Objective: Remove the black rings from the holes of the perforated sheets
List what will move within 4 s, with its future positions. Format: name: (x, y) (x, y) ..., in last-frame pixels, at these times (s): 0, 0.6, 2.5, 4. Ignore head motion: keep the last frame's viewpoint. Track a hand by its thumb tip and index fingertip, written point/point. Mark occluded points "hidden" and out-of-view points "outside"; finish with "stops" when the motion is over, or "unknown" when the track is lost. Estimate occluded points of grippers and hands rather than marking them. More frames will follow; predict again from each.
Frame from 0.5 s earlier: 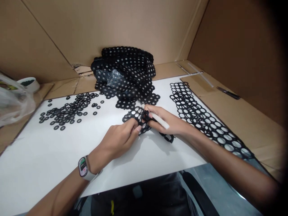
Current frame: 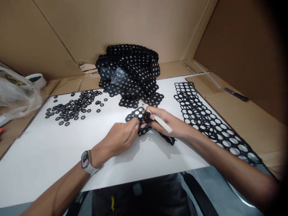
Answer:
black perforated rubber sheet: (145, 122) (154, 115) (151, 120) (152, 117)
white pen-shaped craft knife: (161, 122) (167, 107) hidden (161, 113)
small black ring: (139, 123) (93, 99) hidden hidden
small black ring: hidden hidden (135, 118) (105, 102)
left hand: (137, 125)/(135, 131) (94, 102)/(97, 104) (134, 118)/(134, 125) (113, 105)/(109, 101)
right hand: (147, 123)/(154, 120) (160, 110)/(162, 105) unknown

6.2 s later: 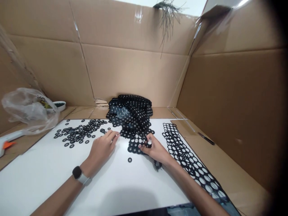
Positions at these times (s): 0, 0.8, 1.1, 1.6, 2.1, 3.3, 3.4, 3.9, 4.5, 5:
black perforated rubber sheet: (143, 145) (138, 141) (132, 137) (138, 131) (140, 139) (133, 150) (132, 151) (138, 147) (138, 145) (148, 145)
white pen-shaped craft knife: (150, 143) (146, 140) (140, 136) (150, 131) (151, 126) (139, 141) (138, 142) (145, 134) (142, 138) (168, 138)
small black ring: hidden (128, 141) (119, 136) (108, 128) (108, 128) (108, 128) (108, 128) hidden hidden hidden
small black ring: hidden hidden hidden hidden hidden (125, 139) (125, 140) (111, 127) (110, 127) hidden
left hand: (118, 137)/(119, 138) (127, 141)/(126, 149) (117, 133)/(117, 143) (110, 132)/(111, 131) (121, 134)/(120, 140) (123, 144)/(126, 141) (122, 144)/(125, 142) (111, 128)/(113, 131) (124, 135)/(121, 141) (119, 131)/(116, 137)
right hand: (140, 147)/(148, 141) (131, 141)/(139, 137) (124, 136)/(134, 133) (134, 133)/(143, 129) (138, 129)/(148, 126) (128, 144)/(136, 139) (127, 145)/(135, 140) (130, 141)/(141, 134) (133, 149)/(140, 137) (156, 147)/(164, 139)

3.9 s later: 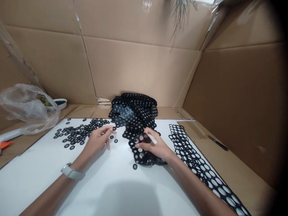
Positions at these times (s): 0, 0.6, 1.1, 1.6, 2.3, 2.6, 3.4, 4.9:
black perforated rubber sheet: (145, 152) (144, 150) (156, 150) (145, 154) (142, 152) stops
white pen-shaped craft knife: (152, 138) (149, 142) (179, 143) (158, 129) (139, 145) (139, 150) (134, 159) (136, 155)
left hand: (114, 130)/(116, 132) (129, 138)/(125, 144) (123, 134)/(119, 140) (120, 149)/(116, 154) (113, 149)/(108, 160) (113, 154)/(107, 163) (113, 154)/(107, 162) (117, 151)/(112, 155)
right hand: (136, 146)/(147, 137) (139, 155)/(146, 141) (165, 153)/(174, 144) (146, 117)/(148, 129) (132, 135)/(134, 150) (127, 142)/(132, 155) (125, 158)/(126, 165) (130, 155)/(130, 163)

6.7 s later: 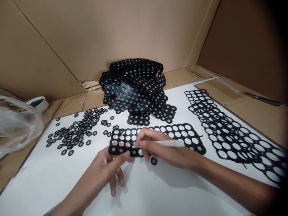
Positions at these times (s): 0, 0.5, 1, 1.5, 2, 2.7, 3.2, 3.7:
black perforated rubber sheet: (158, 137) (156, 137) (153, 136) (152, 135) (151, 134) (145, 139) (148, 139) (145, 137)
white pen-shaped craft knife: (161, 143) (159, 151) (164, 148) (163, 149) (160, 150) (173, 138) (177, 137) (175, 147)
left hand: (131, 147)/(128, 149) (130, 146)/(125, 159) (130, 146)/(124, 160) (135, 145)/(127, 148) (132, 146)/(128, 154) (134, 143)/(136, 155) (152, 149)/(138, 156) (146, 148)/(139, 148)
right hand: (141, 143)/(138, 147) (142, 151)/(140, 159) (144, 151)/(141, 159) (146, 149)/(143, 155) (145, 149)/(140, 157) (157, 143)/(154, 149) (163, 143)/(162, 148) (160, 151)/(156, 157)

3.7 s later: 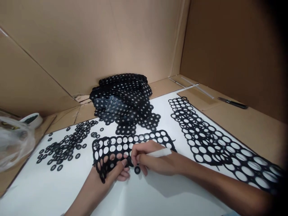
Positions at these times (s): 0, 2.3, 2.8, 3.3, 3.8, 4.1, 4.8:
black perforated rubber sheet: (129, 148) (130, 147) (129, 148) (129, 148) (126, 146) (124, 144) (122, 146)
white pen-shaped craft knife: (154, 155) (153, 159) (153, 160) (149, 162) (156, 147) (154, 145) (152, 151)
left hand: (127, 159)/(125, 159) (125, 159)/(121, 157) (126, 159)/(122, 158) (126, 161)/(124, 163) (117, 152)/(112, 149) (102, 150)/(115, 148) (130, 150)/(125, 159)
right hand: (140, 161)/(136, 167) (139, 161)/(133, 163) (140, 161)/(136, 162) (136, 162)/(130, 164) (142, 151)/(139, 152) (142, 149)/(139, 150) (139, 150)/(136, 154)

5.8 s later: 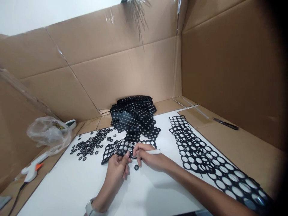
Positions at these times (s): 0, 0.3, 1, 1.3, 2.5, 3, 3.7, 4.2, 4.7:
white pen-shaped craft knife: (149, 152) (149, 153) (156, 149) (157, 153) (156, 154) (164, 154) (173, 161) (169, 163) (170, 165)
left hand: (132, 150)/(130, 161) (131, 150)/(130, 163) (140, 153)/(134, 164) (140, 150)/(137, 156) unknown
right hand: (137, 152)/(134, 157) (138, 153)/(133, 156) (148, 151)/(145, 152) (147, 153)/(144, 156) (147, 154)/(143, 151) (155, 152)/(150, 148) (157, 155)/(163, 159) (154, 157)/(159, 161) (155, 158)/(160, 162)

